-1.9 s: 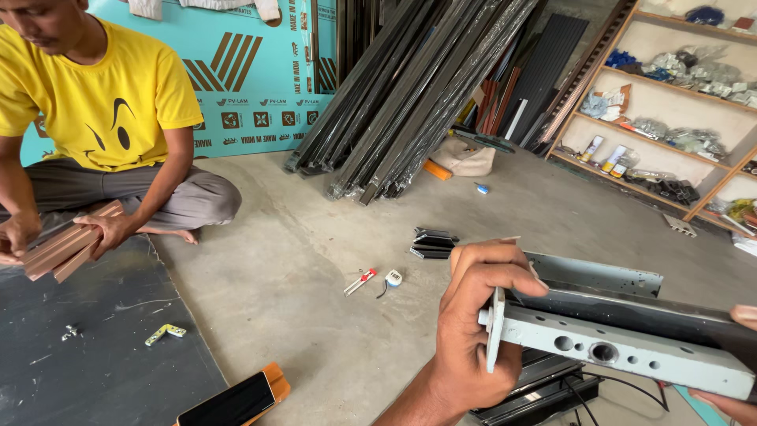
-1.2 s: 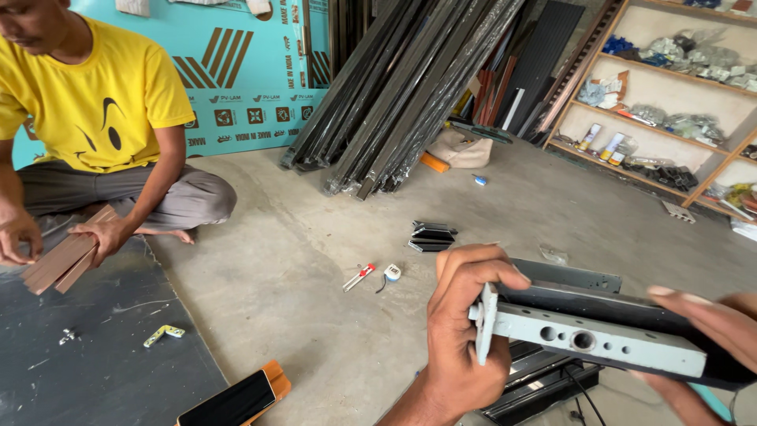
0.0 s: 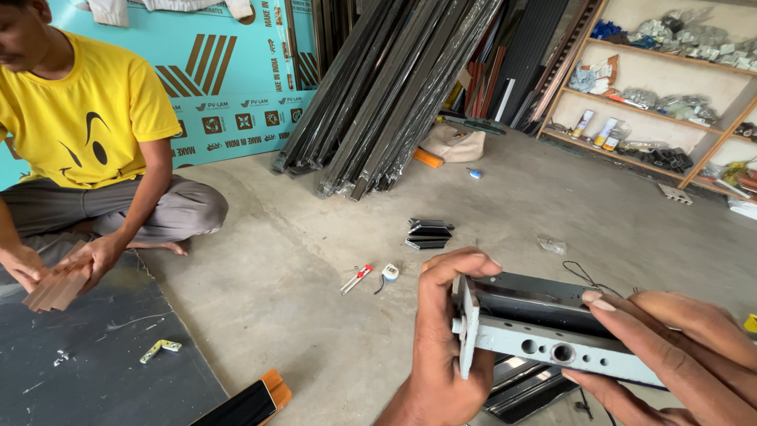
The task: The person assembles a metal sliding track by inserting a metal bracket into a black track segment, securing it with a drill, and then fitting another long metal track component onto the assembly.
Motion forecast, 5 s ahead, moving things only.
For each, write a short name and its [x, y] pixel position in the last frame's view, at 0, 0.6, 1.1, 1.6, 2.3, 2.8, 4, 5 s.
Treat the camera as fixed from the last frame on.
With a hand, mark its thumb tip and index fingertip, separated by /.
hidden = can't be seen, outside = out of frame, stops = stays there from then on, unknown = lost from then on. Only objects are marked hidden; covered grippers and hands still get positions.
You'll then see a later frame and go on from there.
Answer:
black track segment: [546, 314] [530, 333] [522, 331] [421, 379] outside outside outside outside
grey metal bracket with holes: [561, 349] [545, 380] [534, 372] [407, 391] outside outside outside outside
left hand: [482, 327]/[482, 262] [475, 344]/[432, 266] [474, 352]/[446, 286] [373, 418]/[380, 374] outside outside outside outside
right hand: [579, 374]/[591, 301] [569, 392]/[596, 317] [556, 396]/[567, 314] [429, 414]/[417, 357] outside outside outside outside

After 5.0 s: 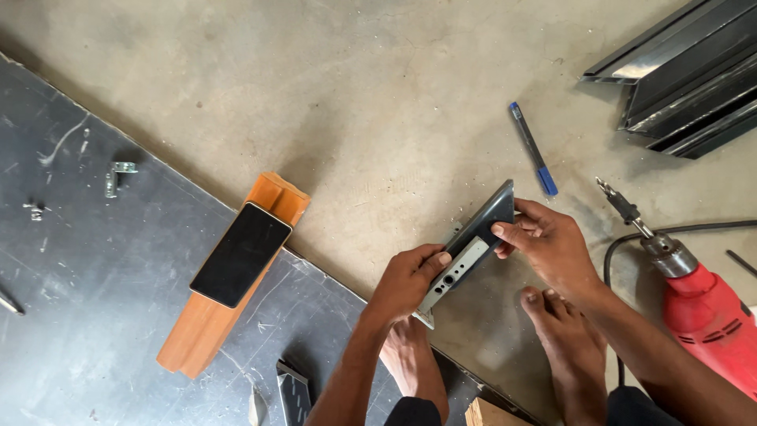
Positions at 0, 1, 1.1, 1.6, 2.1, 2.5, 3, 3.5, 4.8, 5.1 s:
left hand: [447, 256]/[450, 252] [462, 300]/[418, 266] [463, 302]/[413, 267] [460, 294]/[422, 278] [461, 295]/[425, 280] [461, 292]/[423, 275] [460, 211]/[473, 263] [459, 212]/[475, 264] [457, 214]/[468, 273] [455, 211]/[468, 272]
right hand: [499, 228]/[494, 208] [502, 226]/[501, 206] [502, 227]/[501, 207] [497, 229]/[499, 208] [502, 230]/[502, 210] [503, 232]/[502, 220] [505, 232]/[501, 222] [504, 234]/[501, 224] [495, 232]/[494, 219] [553, 254]/[556, 241]

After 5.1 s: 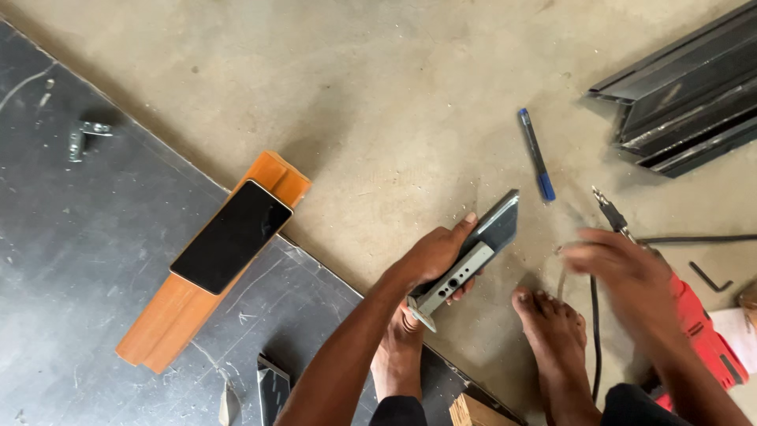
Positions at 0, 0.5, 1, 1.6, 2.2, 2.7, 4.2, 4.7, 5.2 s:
black track segment: [480, 238] [476, 239] [467, 242] [460, 247] [465, 241] [471, 233] [491, 224] stops
grey metal bracket with holes: [452, 282] [448, 282] [445, 285] [444, 291] [450, 286] [452, 281] [465, 273] stops
red electric drill: [691, 325] [676, 333] [735, 346] [722, 372] [649, 373] [579, 363] [551, 361] [543, 356] [552, 365]
left hand: [473, 210]/[477, 271] [467, 211]/[472, 271] [456, 217]/[466, 274] [449, 222]/[462, 274] [449, 217]/[463, 269] [454, 212]/[466, 264] [474, 211]/[454, 258] [475, 212]/[457, 261] [476, 214]/[459, 264]
right hand: [551, 261]/[551, 250] [520, 298]/[532, 295] [519, 302]/[524, 304] [548, 304]/[551, 296] [573, 297]/[575, 303] [585, 274]/[577, 290] [576, 261]/[575, 284] [570, 260]/[561, 278] [578, 266]/[592, 285]

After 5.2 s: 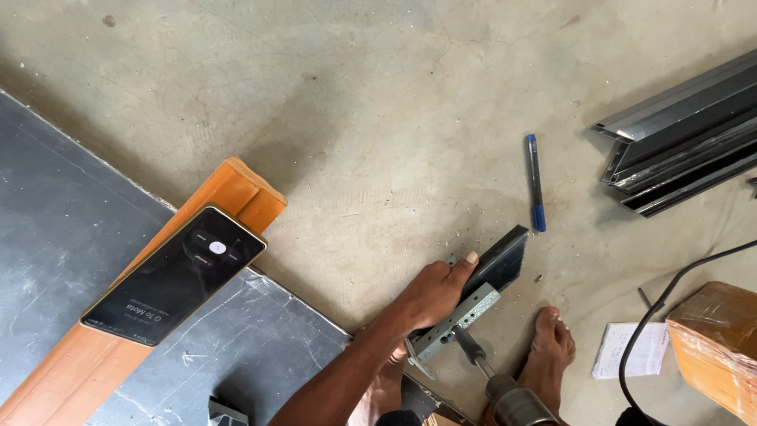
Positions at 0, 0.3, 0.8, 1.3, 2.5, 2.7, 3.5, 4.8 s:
black track segment: [488, 271] [483, 268] [481, 268] [480, 270] [479, 279] [480, 279] [484, 276] [464, 282]
grey metal bracket with holes: [455, 322] [454, 319] [455, 315] [450, 320] [449, 325] [448, 326] [451, 323] [431, 320]
red electric drill: [519, 408] [512, 381] [511, 367] [513, 393] [508, 405] [510, 406] [512, 407] outside
left hand: [472, 254]/[445, 304] [460, 253]/[450, 304] [460, 251]/[440, 303] [462, 254]/[436, 305] [463, 260]/[445, 311] [463, 261]/[449, 308] [468, 260]/[449, 307] [468, 266]/[464, 319]
right hand: [551, 309]/[551, 321] [542, 305]/[531, 316] [530, 321]/[534, 305] [538, 315]/[532, 318] [538, 310]/[536, 319] [536, 311]/[538, 320] [539, 314]/[536, 320] [541, 326]/[537, 331]

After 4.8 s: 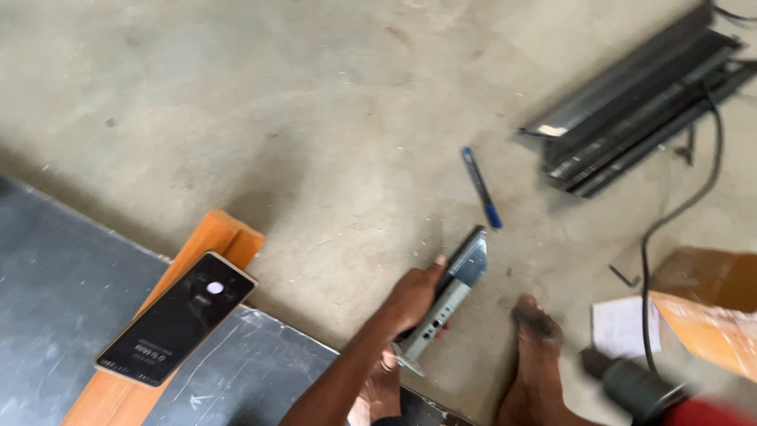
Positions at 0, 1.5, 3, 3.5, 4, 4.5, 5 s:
black track segment: [452, 278] [406, 245] [406, 245] [406, 245] [406, 245] [403, 253] [459, 248]
grey metal bracket with holes: [433, 322] [386, 265] [386, 265] [386, 265] [386, 265] [383, 276] [394, 270]
left hand: [439, 255]/[449, 304] [321, 322]/[325, 330] [208, 313]/[136, 287] [214, 318]/[140, 293] [367, 377]/[313, 311] [369, 334]/[352, 286] [376, 314]/[365, 263]
right hand: [530, 302]/[533, 311] [486, 307]/[480, 288] [299, 321]/[295, 309] [315, 312]/[309, 303] [385, 295]/[395, 256] [453, 286]/[433, 248] [506, 281]/[503, 241]

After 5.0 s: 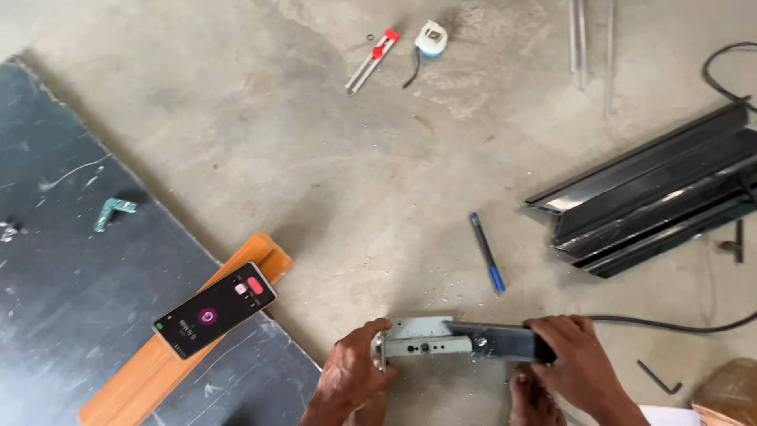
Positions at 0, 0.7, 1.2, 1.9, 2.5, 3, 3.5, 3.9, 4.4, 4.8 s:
black track segment: [509, 343] [641, 345] outside outside [710, 243] [383, 309] [453, 337] [471, 338] [480, 340] [492, 342]
grey metal bracket with holes: [422, 342] [459, 361] stops
left hand: [392, 371]/[388, 322] [376, 367]/[363, 319] outside unknown
right hand: [533, 371]/[526, 326] outside/[700, 366] outside unknown

